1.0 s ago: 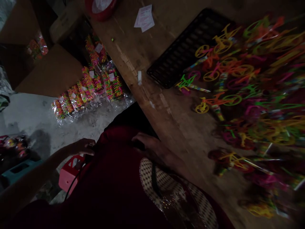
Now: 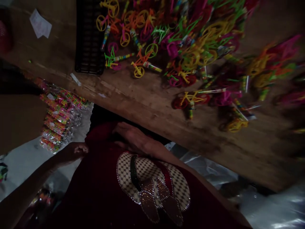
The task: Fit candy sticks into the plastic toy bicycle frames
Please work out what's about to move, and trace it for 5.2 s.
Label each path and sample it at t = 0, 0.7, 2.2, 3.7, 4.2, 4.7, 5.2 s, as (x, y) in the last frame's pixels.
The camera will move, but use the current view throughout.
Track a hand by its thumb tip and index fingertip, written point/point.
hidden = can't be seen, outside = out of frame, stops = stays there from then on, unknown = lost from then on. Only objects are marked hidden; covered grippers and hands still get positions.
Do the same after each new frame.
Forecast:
right hand: (115, 142)/(112, 138) (118, 139)/(115, 132) (149, 139)/(145, 133) (146, 138)/(142, 137) (137, 142)/(136, 141) (139, 133)/(134, 131) (220, 56)/(235, 28)

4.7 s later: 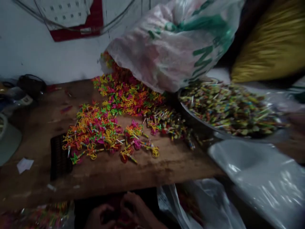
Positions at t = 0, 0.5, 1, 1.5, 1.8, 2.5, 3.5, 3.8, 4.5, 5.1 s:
candy stick with white cap: hidden hidden hidden (127, 127) (116, 140) (117, 162) (127, 161) (127, 160) (127, 156) (121, 144)
orange toy bicycle with red wheels: hidden hidden hidden hidden hidden (71, 144) (82, 157) (79, 150) hidden hidden
yellow toy bicycle with red wheels and candy stick: (127, 153) (127, 153) (127, 153) (127, 153) (127, 153) (127, 153) (127, 153) (127, 153) (127, 147) (112, 142)
left hand: (115, 219)/(115, 210) (112, 218)/(116, 208) (82, 160)/(80, 156) (91, 149)/(91, 145) (115, 143)/(114, 140) (73, 150)/(70, 151) (89, 158)/(84, 157) (78, 156)/(75, 155) (91, 156)/(89, 150) (108, 148)/(109, 141)
right hand: (126, 207)/(121, 207) (122, 140)/(119, 132) (133, 126)/(131, 124) (131, 129)/(131, 130) (122, 143)/(121, 147) (119, 166)/(116, 165) (126, 163)/(123, 161) (110, 153)/(105, 152) (125, 157)/(123, 155) (123, 144)/(123, 142)

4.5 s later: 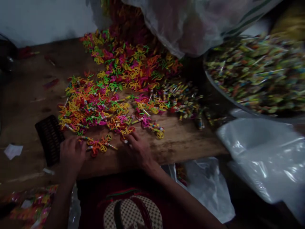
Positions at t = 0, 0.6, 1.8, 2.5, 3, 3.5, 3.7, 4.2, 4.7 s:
candy stick with white cap: (126, 141) (119, 129) (138, 94) (141, 115) (137, 127) (137, 128) (137, 129) (138, 134) (142, 135)
green toy bicycle with yellow and pink wheels: hidden hidden (133, 94) (129, 115) (133, 128) (133, 130) (133, 131) (133, 136) (140, 140)
yellow toy bicycle with red wheels and candy stick: (127, 132) (109, 126) hidden hidden hidden hidden hidden hidden hidden
left hand: (86, 144)/(83, 137) (104, 134)/(105, 126) (117, 113)/(120, 106) (131, 115)/(127, 110) (133, 129)/(130, 122) (134, 131)/(130, 126) (134, 131)/(130, 127) (132, 135)/(130, 132) (138, 138)/(134, 136)
right hand: (124, 142)/(122, 140) (122, 129)/(121, 126) (139, 98)/(138, 97) (132, 118)/(129, 120) (140, 128)/(133, 127) (141, 130)/(134, 127) (140, 131)/(135, 127) (143, 139)/(138, 135) (146, 141)/(142, 138)

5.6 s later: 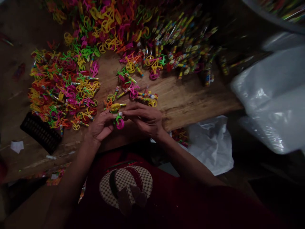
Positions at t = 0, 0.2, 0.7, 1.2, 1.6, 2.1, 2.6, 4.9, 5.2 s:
candy stick with white cap: (120, 114) (120, 116) hidden hidden hidden hidden hidden (220, 112) (201, 98)
candy stick with pale yellow cap: hidden hidden hidden hidden hidden (109, 85) (132, 83) (226, 118) (208, 104)
left hand: (119, 116)/(113, 115) (120, 119)/(116, 114) (122, 117)/(117, 111) (80, 106)/(76, 107) (81, 97)/(81, 91) (109, 88)/(109, 86) (130, 86)/(132, 81) (127, 54)/(128, 48) (119, 46)/(121, 41)
right hand: (128, 116)/(121, 116) (130, 119)/(120, 119) (130, 117)/(122, 116) (136, 80)/(133, 81) (135, 68)/(135, 69) (130, 110)/(129, 108) (135, 89)/(127, 85) (206, 117)/(202, 123) (188, 100)/(181, 112)

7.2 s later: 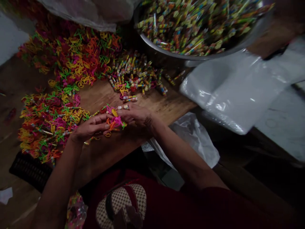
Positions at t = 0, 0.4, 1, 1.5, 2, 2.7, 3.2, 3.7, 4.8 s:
candy stick with white cap: (120, 108) (123, 105) (125, 108) (128, 110) (127, 113) (127, 98) (162, 120) (190, 133) (125, 107)
candy stick with pale yellow cap: (126, 107) (131, 108) (133, 111) (134, 113) (134, 116) (131, 102) (167, 125) (194, 137) (126, 111)
orange toy bicycle with pink and yellow wheels: (113, 121) (113, 122) (115, 121) (116, 119) (115, 122) (132, 125) (145, 127) hidden hidden
left hand: (111, 126)/(114, 121) (109, 127)/(113, 125) (114, 124)/(116, 121) (121, 127)/(116, 117) (120, 128)/(119, 117) (111, 112)/(113, 115) (135, 122)/(133, 119) (111, 117)/(115, 106) (82, 107)/(83, 109)
right hand: (115, 114)/(122, 116) (116, 115)/(121, 116) (119, 112)/(122, 115) (119, 116)/(120, 118) (119, 119)/(123, 121) (119, 103)/(127, 110) (150, 121)/(150, 128) (188, 139)/(188, 143) (123, 113)/(125, 113)

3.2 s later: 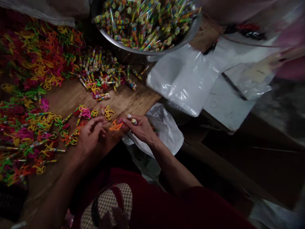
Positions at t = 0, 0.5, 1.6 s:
candy stick with white cap: (129, 117) (156, 124) (98, 109)
candy stick with pale yellow cap: (134, 121) (160, 127) (100, 112)
left hand: (106, 123)/(105, 120) (84, 121)/(86, 110) (46, 115)/(51, 118)
right hand: (118, 120)/(121, 126) (156, 130)/(156, 134) (97, 115)/(99, 115)

